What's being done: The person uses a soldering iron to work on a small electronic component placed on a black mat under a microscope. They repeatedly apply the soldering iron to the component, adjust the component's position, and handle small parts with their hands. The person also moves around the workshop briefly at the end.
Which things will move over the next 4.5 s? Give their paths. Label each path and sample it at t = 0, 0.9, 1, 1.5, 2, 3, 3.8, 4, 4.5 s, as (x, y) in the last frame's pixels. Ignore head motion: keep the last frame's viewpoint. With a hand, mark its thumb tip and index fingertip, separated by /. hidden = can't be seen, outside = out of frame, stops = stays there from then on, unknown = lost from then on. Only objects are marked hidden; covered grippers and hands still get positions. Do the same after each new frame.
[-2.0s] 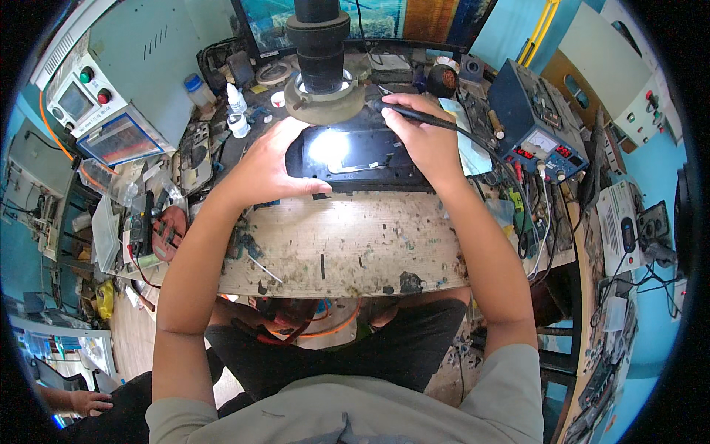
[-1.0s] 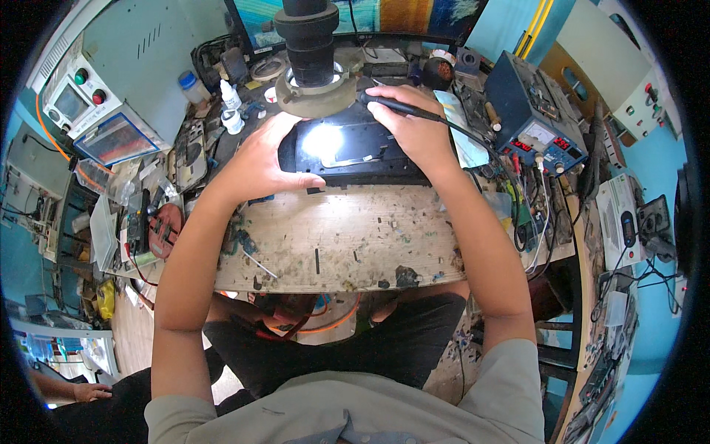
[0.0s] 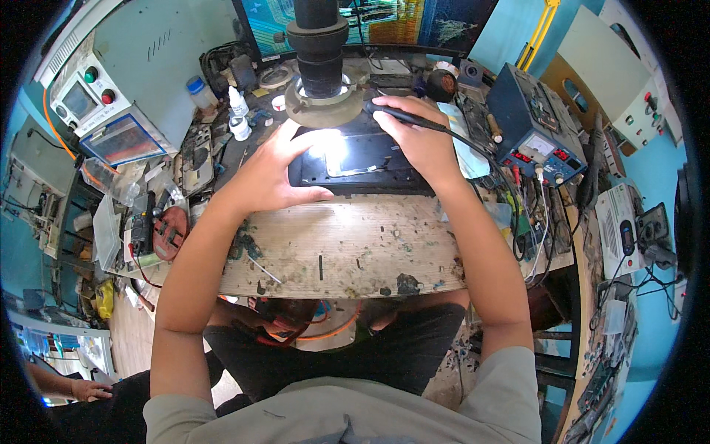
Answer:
black corded soldering iron: (405, 117) (405, 116) (405, 117) (404, 115) (406, 117) (408, 115) (410, 117) (406, 118) (431, 129)
left hand: (326, 196)/(332, 134) (323, 195)/(343, 154) (323, 197)/(343, 153) (324, 198)/(342, 152) (322, 197)/(341, 152) (326, 197)/(340, 149) (324, 195)/(341, 147) (323, 199)/(334, 144) (327, 192)/(323, 124)
right hand: (379, 118)/(378, 101) (379, 118)/(379, 103) (379, 118)/(379, 103) (380, 118)/(380, 102) (378, 117)/(379, 102) (381, 118)/(381, 106) (381, 118)/(381, 104) (381, 120)/(379, 105) (410, 131)/(411, 114)

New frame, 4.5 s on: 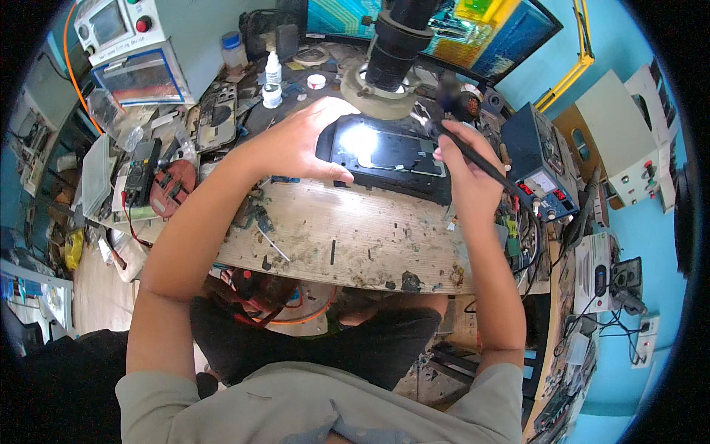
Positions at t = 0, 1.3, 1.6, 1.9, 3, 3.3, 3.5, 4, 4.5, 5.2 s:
black corded soldering iron: (459, 144) (415, 170) stops
right hand: (441, 140)/(444, 126) (404, 167)/(405, 149) stops

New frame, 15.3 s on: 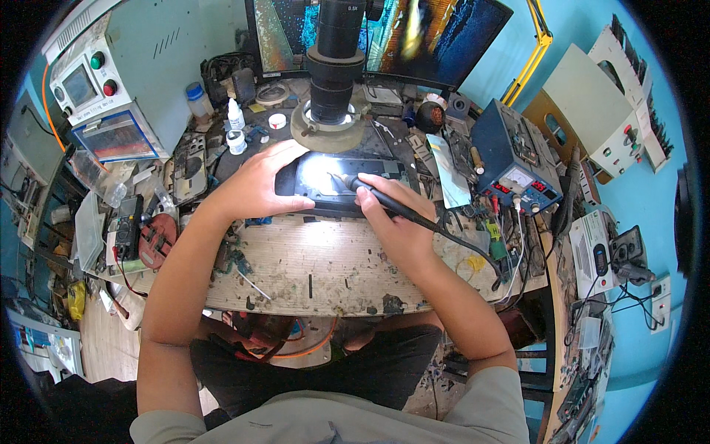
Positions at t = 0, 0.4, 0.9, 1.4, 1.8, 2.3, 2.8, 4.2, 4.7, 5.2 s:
black corded soldering iron: (379, 196) (384, 198) (418, 195) (571, 199) (561, 198) (560, 199) (560, 198) (579, 226) (505, 155) (444, 149)
right hand: (363, 192)/(364, 179) (366, 194)/(367, 181) (397, 185)/(404, 170) (559, 190)/(580, 188) (538, 196)/(561, 183) (534, 195)/(559, 182) (537, 194)/(562, 183) (582, 205)/(585, 189) (500, 127)/(482, 116) (418, 134)/(423, 134)

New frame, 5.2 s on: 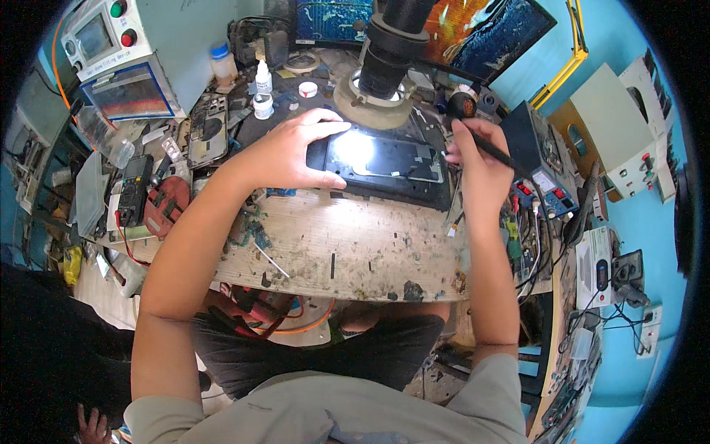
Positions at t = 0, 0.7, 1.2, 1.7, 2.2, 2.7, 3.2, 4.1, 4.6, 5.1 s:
black corded soldering iron: (479, 142) (447, 122) (452, 123) (420, 182) (417, 178) (415, 174) (415, 174) (417, 178) (423, 178) (454, 130)
right hand: (457, 122)/(460, 123) (412, 112)/(416, 110) (417, 109)/(422, 108) (407, 175)/(411, 164) (405, 172)/(406, 161) (402, 168)/(405, 157) (403, 169)/(406, 158) (404, 171)/(407, 161) (411, 173)/(413, 162) (424, 116)/(424, 113)

